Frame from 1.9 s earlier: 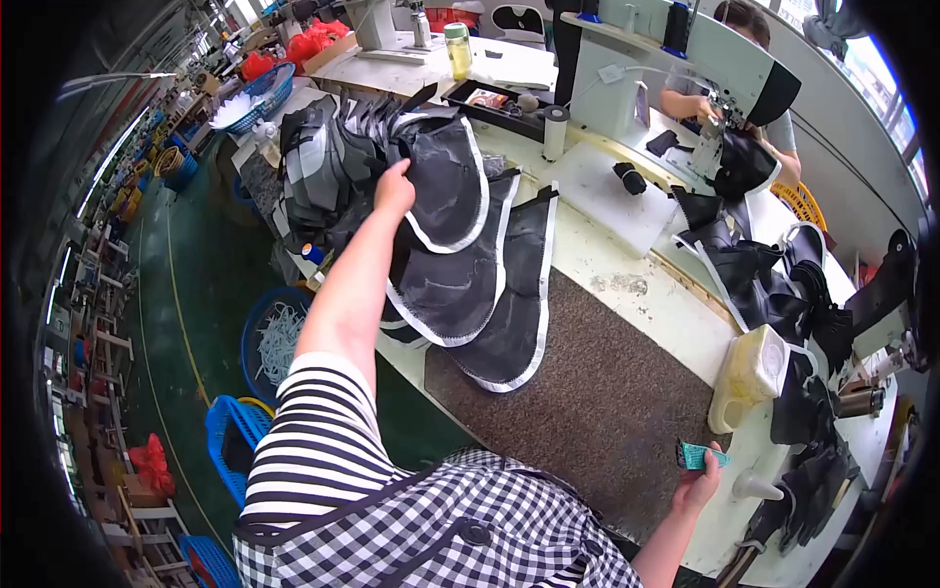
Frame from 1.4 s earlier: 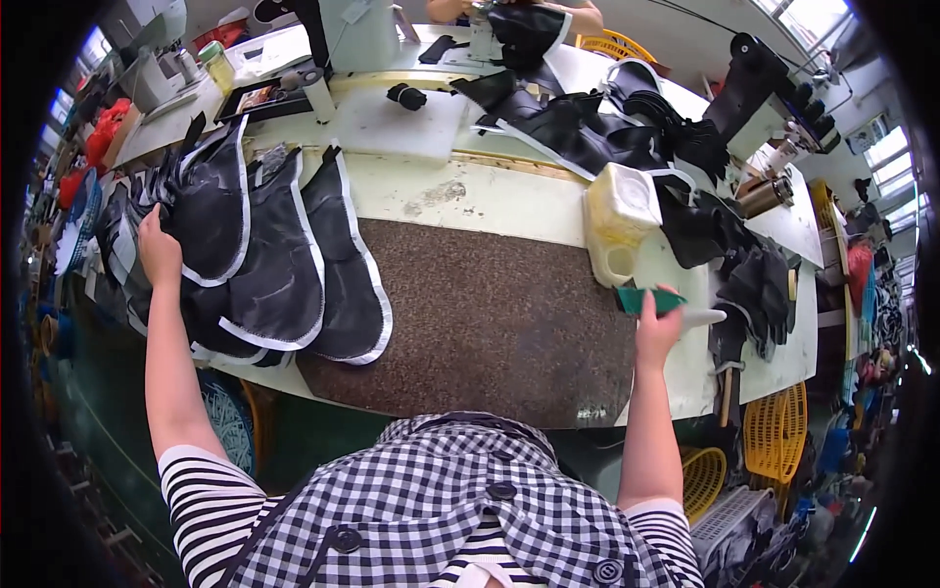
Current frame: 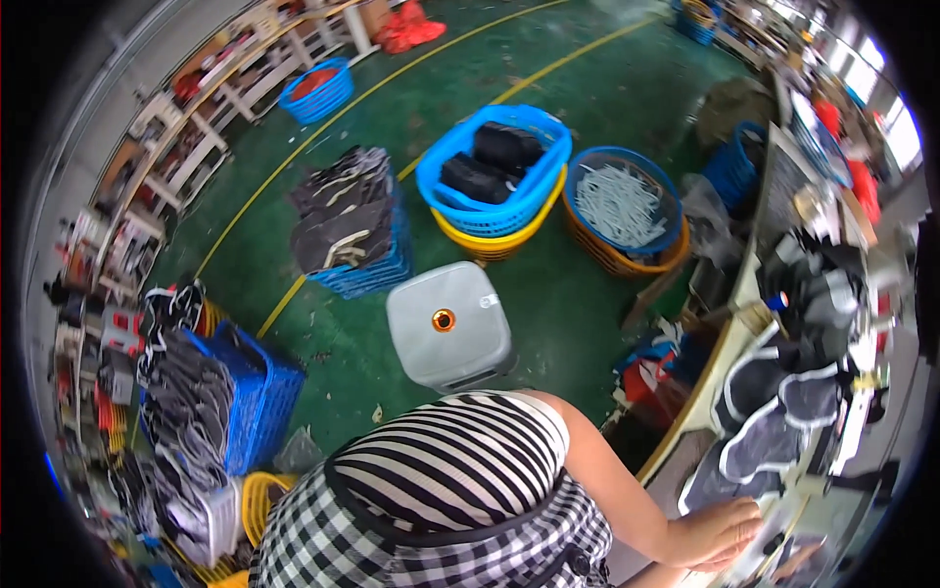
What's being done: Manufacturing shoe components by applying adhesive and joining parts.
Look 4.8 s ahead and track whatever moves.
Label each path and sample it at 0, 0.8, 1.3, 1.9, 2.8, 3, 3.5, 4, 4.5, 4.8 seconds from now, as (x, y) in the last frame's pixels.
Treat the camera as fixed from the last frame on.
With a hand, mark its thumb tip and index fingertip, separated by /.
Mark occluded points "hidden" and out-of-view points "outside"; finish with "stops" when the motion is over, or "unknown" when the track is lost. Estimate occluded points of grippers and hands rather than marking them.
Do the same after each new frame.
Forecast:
left hand: (750, 533)/(766, 506) (751, 402)/(758, 443) (687, 471)/(676, 525) (653, 488)/(649, 513) (611, 478)/(608, 510) (559, 439)/(583, 469) (442, 394)/(465, 410) (327, 252)/(327, 268) (352, 239)/(351, 224) (312, 238)/(321, 232)
right hand: (747, 543)/(726, 537) (756, 453)/(737, 470) (642, 499)/(607, 517) (578, 528)/(565, 538) (577, 513)/(562, 517) (550, 477)/(550, 490) (510, 416)/(512, 423) (456, 433)/(455, 427) (390, 392)/(392, 396) (381, 371)/(381, 375)

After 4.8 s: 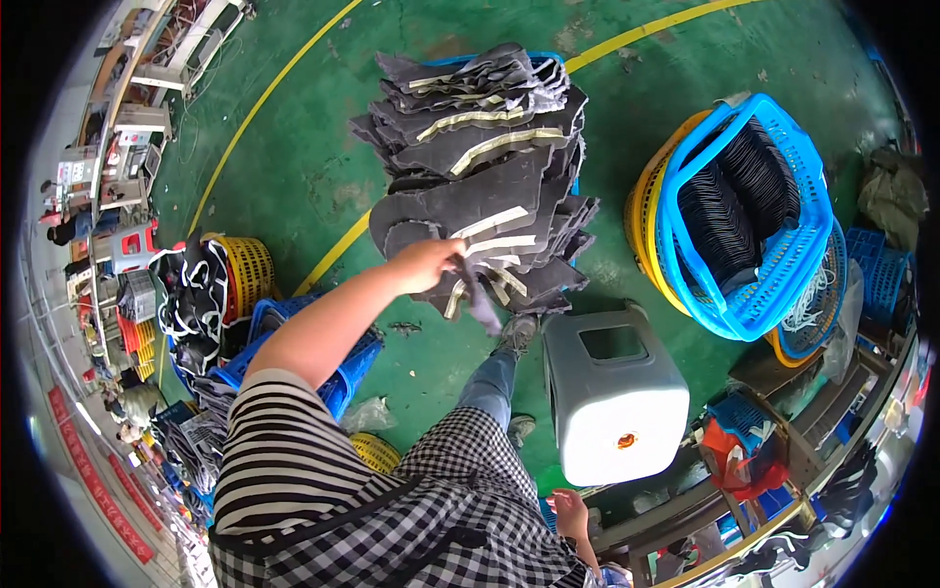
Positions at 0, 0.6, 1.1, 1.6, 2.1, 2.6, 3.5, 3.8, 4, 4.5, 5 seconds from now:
stack of grey taped shoe uppers: (473, 235) (477, 235) (458, 302) (509, 313) (730, 550) outside outside outside outside outside outside
left hand: (445, 264)/(463, 252) (473, 217)/(480, 179) (441, 316)/(460, 298) (456, 330)/(458, 276) (762, 539)/(765, 523) outside outside outside outside outside outside
right hand: (559, 496)/(555, 493) (560, 493)/(558, 491) (558, 481)/(554, 478) (555, 489)/(552, 485) (611, 555)/(610, 548) outside outside outside outside outside outside

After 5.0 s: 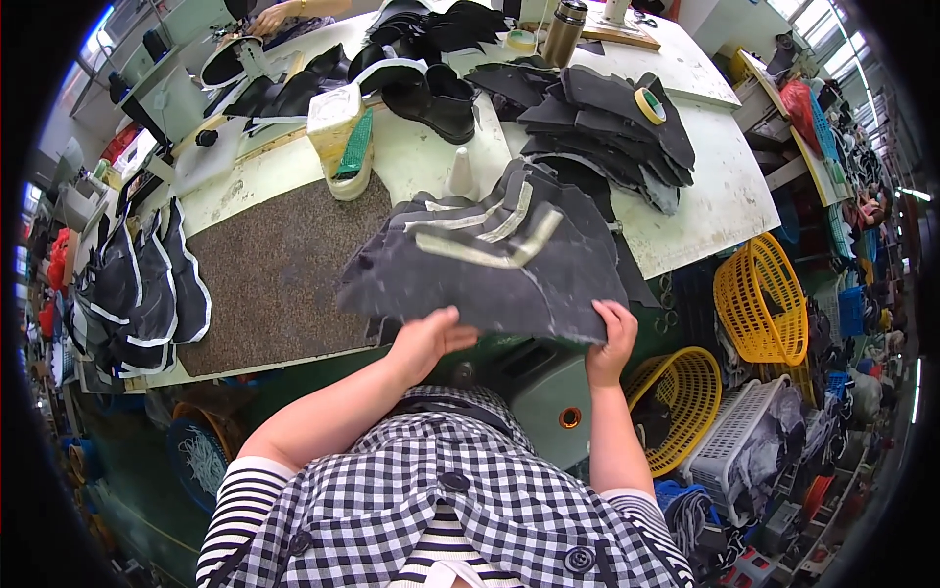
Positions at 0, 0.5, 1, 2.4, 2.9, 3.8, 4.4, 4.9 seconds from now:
stack of grey taped shoe uppers: (499, 228) (499, 228) (492, 251) (494, 260) (504, 280) (486, 295) (327, 350) (178, 288)
single grey taped shoe upper: (485, 279) (535, 381) hidden hidden hidden hidden hidden hidden
left hand: (451, 313)/(464, 315) (484, 408)/(513, 383) (482, 293)/(500, 309) (405, 239)/(381, 241) (443, 283)/(439, 277) (416, 289)/(419, 278) (260, 338)/(269, 317) (141, 307)/(147, 283)
right hand: (598, 325)/(596, 308) (623, 360)/(638, 361) (618, 275)/(627, 248) (501, 295)/(498, 267) (498, 307)/(493, 281) (555, 274)/(554, 243) (373, 334)/(370, 335) (169, 253)/(156, 248)

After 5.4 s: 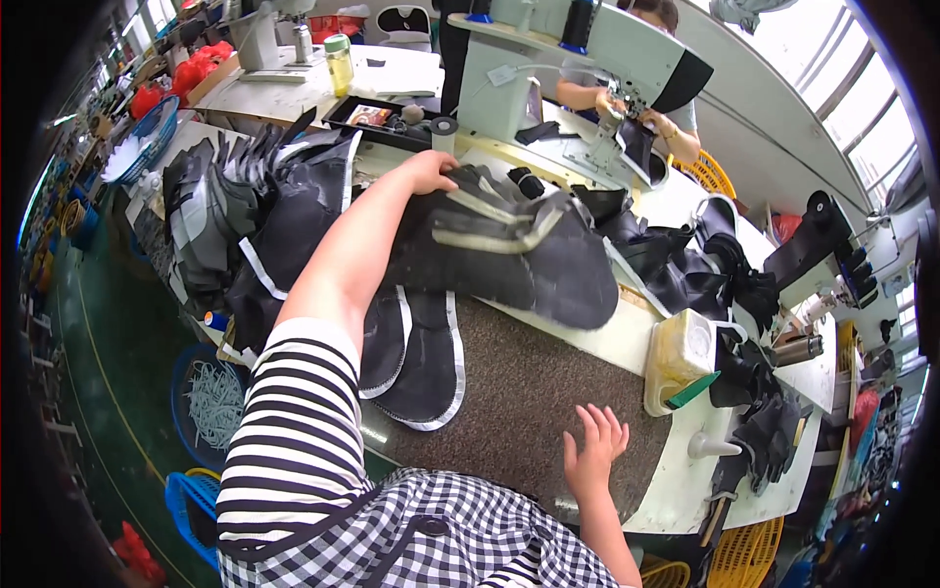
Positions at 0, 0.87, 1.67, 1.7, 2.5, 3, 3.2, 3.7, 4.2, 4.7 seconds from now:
left hand: (455, 189)/(457, 169) (515, 382)/(532, 388) (204, 486)/(194, 451) (189, 486)/(181, 456) (162, 568)/(162, 563) (172, 559)/(175, 555) (151, 526)/(154, 521) (114, 449)/(120, 450) (127, 420)/(133, 435) (124, 415)/(129, 430)
right hand: (567, 437)/(580, 411) (538, 463)/(543, 427) (229, 531)/(209, 466) (221, 529)/(202, 473) (245, 435)/(248, 429) (213, 422)/(219, 420) (216, 413)/(221, 410) (224, 455)/(231, 456) (221, 475)/(226, 470) (224, 479)/(228, 473)

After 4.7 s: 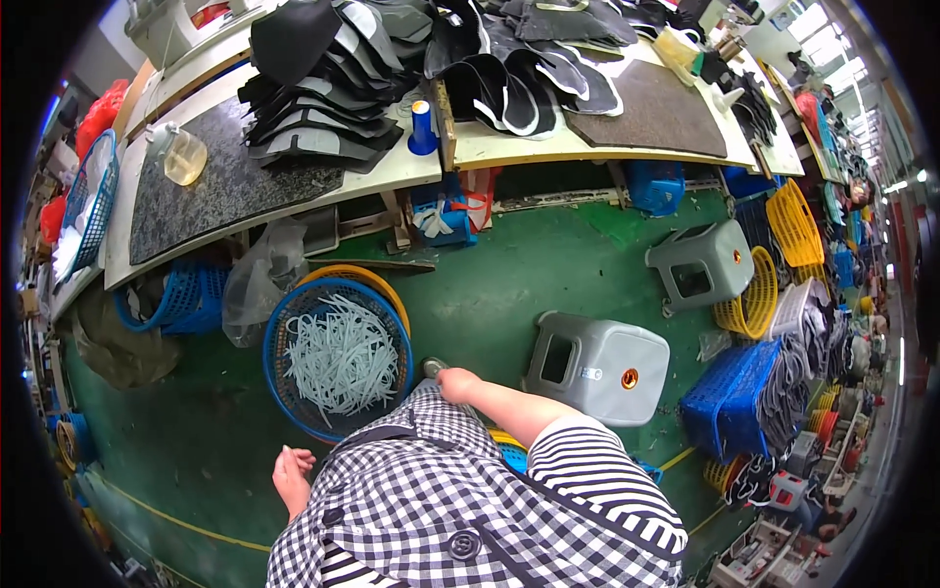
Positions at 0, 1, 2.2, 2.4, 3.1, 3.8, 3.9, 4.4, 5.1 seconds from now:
blue basket of white pieces: (85, 206) (85, 206) (85, 206) (95, 207) (108, 210) (123, 320) (128, 335) (243, 418) (456, 466)
left hand: (285, 448)/(304, 463) (185, 493)/(192, 484) (51, 258)/(59, 260) (67, 215)/(72, 222) (75, 195)/(76, 194) (70, 274)/(71, 272) (74, 280)/(74, 277) (168, 287)/(170, 274) (472, 323)/(482, 305)
right hand: (447, 392)/(441, 386) (193, 516)/(180, 494) (110, 257)/(125, 244) (105, 230)/(123, 217) (113, 244)/(125, 228) (142, 408)/(152, 385) (152, 426)/(163, 406) (268, 518)/(299, 510) (426, 561)/(450, 551)

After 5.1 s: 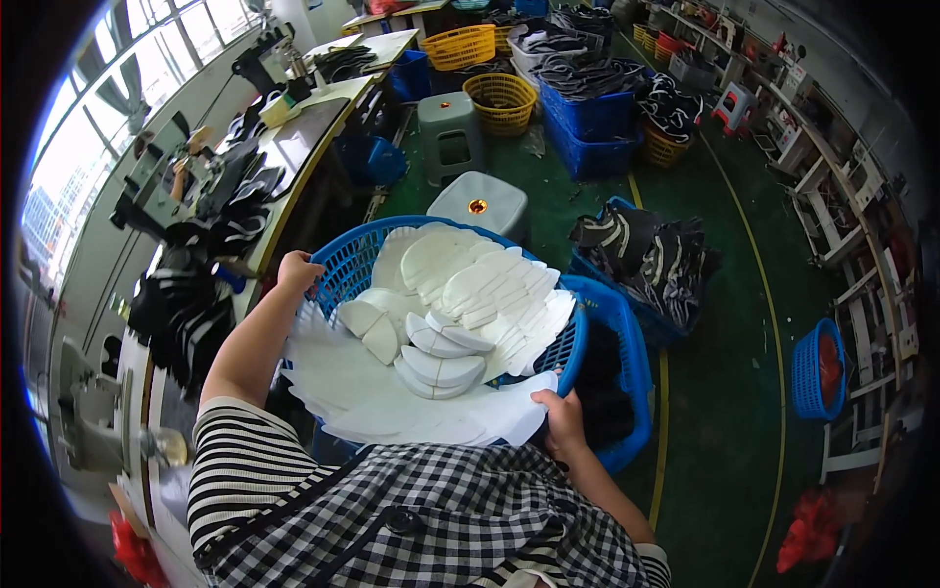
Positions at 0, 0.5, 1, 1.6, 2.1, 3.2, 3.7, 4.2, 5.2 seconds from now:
blue basket of white pieces: (438, 331) (458, 203) (470, 199) (454, 166) (443, 142) (417, 116) stops
white half-moon toe piece: hidden hidden hidden hidden hidden (469, 144) (398, 139) (341, 136) (316, 153)
left hand: (321, 272)/(316, 264) (382, 192)/(377, 191) (397, 222)/(389, 230) (351, 225)/(350, 231) (373, 209)/(370, 215) (438, 174)/(442, 174) (384, 157)/(384, 164) (277, 190)/(271, 183) (291, 177)/(280, 174)
right hand: (534, 393)/(543, 370) (521, 238)/(535, 232) (545, 253)/(569, 247) (508, 200)/(529, 200) (495, 163)/(513, 162) (482, 138)/(482, 142) (405, 124)/(404, 129) (342, 131)/(343, 134) (322, 143)/(321, 147)

